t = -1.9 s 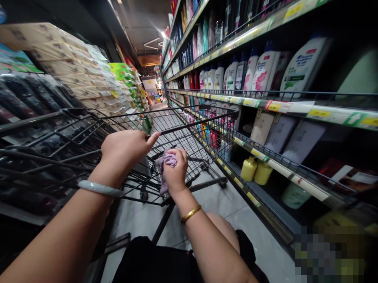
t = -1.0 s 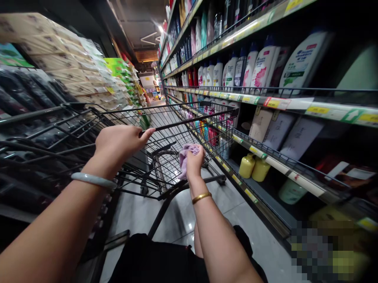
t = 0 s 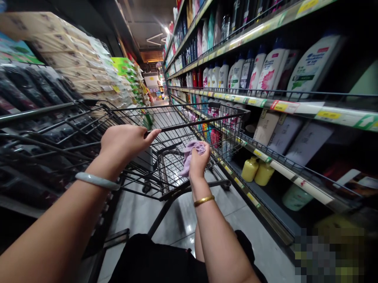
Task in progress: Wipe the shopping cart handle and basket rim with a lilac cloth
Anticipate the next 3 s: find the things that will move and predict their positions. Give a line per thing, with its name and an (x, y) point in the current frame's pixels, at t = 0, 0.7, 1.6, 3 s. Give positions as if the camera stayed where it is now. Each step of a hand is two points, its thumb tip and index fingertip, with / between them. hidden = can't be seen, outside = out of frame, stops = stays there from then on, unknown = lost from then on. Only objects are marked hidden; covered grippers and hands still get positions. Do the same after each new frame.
black wire shopping cart: (167, 149) (168, 150) (169, 153) (130, 171)
lilac cloth: (193, 153) (183, 149) (205, 137) (172, 149)
left hand: (162, 131)/(142, 142) (160, 134)/(141, 144) (152, 140)/(129, 153) (117, 140)/(120, 156)
right hand: (195, 149)/(198, 144) (187, 143)/(188, 136) (208, 138)/(213, 129) (157, 149)/(153, 148)

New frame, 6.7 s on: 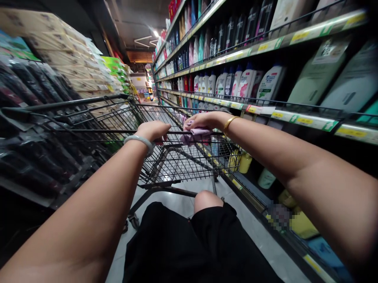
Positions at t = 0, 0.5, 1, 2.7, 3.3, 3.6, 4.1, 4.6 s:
black wire shopping cart: (165, 149) (161, 154) (158, 153) (157, 147) stops
lilac cloth: (195, 135) (206, 132) (211, 132) (204, 155) (199, 144) (194, 141) (192, 145) (191, 142)
left hand: (170, 128)/(165, 140) (169, 128)/(165, 142) (167, 130)/(164, 142) (202, 124)/(191, 139) (188, 127)/(179, 140) (182, 129)/(175, 141) (177, 129)/(171, 142) (177, 129)/(171, 142)
right hand: (188, 132)/(188, 132) (201, 132)/(200, 130) (205, 135)/(205, 133) (202, 152)/(202, 147) (198, 149)/(198, 147) (189, 145)/(188, 142) (192, 143)/(192, 143) (190, 139)/(189, 138)

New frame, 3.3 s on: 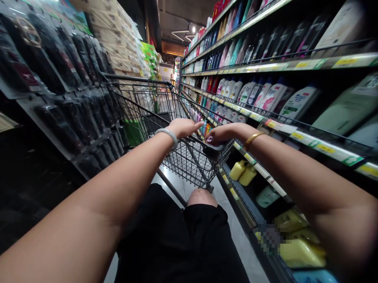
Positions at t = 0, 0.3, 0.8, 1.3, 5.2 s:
lilac cloth: (211, 141) (208, 138) (205, 141) (205, 137) (195, 143)
left hand: (205, 123)/(193, 134) (200, 123)/(190, 133) (195, 123)/(186, 134) (195, 123)/(185, 133) (155, 146)/(147, 139)
right hand: (209, 146)/(210, 144) (203, 140)/(202, 137) (205, 139)/(205, 139) (205, 134)/(204, 134) (197, 135)/(199, 139)

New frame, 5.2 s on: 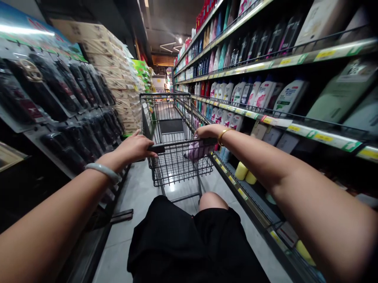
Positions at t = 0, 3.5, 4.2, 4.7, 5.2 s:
black wire shopping cart: (174, 145) (169, 138) (164, 136) (164, 137) (168, 139)
lilac cloth: (196, 149) (183, 145) (185, 136) (187, 130) (177, 139)
left hand: (157, 157)/(149, 152) (176, 147)/(168, 151) (165, 146)/(155, 155) (161, 147)/(149, 158) (161, 148)/(150, 159)
right hand: (197, 141)/(199, 145) (177, 139)/(175, 142) unknown

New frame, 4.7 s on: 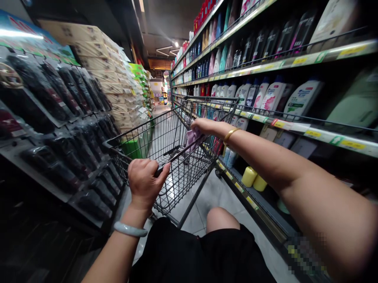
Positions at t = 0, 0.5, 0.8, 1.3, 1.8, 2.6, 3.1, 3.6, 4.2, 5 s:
black wire shopping cart: (170, 151) (175, 153) (183, 152) (194, 150) (200, 147) (208, 150) (209, 151) (210, 153) (210, 153) (207, 154)
lilac cloth: (194, 138) (185, 152) (204, 156) (202, 168) (204, 176) (207, 179) (212, 177) (209, 185) (205, 193) (212, 176)
left hand: (167, 163)/(154, 178) (168, 164)/(155, 179) (169, 165)/(157, 181) (174, 163)/(163, 179) (189, 164)/(180, 179) (195, 163)/(186, 179) (199, 163)/(190, 180) stops
right hand: (196, 130)/(195, 134) (190, 166)/(180, 165) (200, 169)/(197, 157) (199, 179)/(196, 169) (213, 169)/(210, 163) (207, 174)/(211, 172) (202, 189)/(203, 172) unknown

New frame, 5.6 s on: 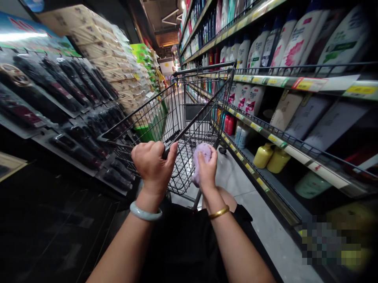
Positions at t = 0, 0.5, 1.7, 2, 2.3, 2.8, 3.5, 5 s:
black wire shopping cart: (180, 131) (180, 132) (177, 128) (177, 128) (179, 126) (169, 131) (168, 132) (182, 130)
lilac cloth: (201, 159) (196, 159) (192, 147) (193, 154) (188, 157) (194, 166) (188, 166) (190, 160)
left hand: (176, 142)/(161, 160) (176, 142)/(162, 159) (164, 145)/(162, 159) (161, 141)/(156, 158) (169, 140)/(156, 156) (168, 139)/(159, 151) (167, 138)/(159, 149) (172, 135)/(159, 143)
right hand: (199, 151)/(206, 145) (195, 155)/(204, 148) (192, 155)/(194, 142) (192, 157)/(199, 147) (185, 163)/(193, 154) (193, 162)/(200, 154) (188, 166)/(192, 158) (190, 162)/(194, 154)

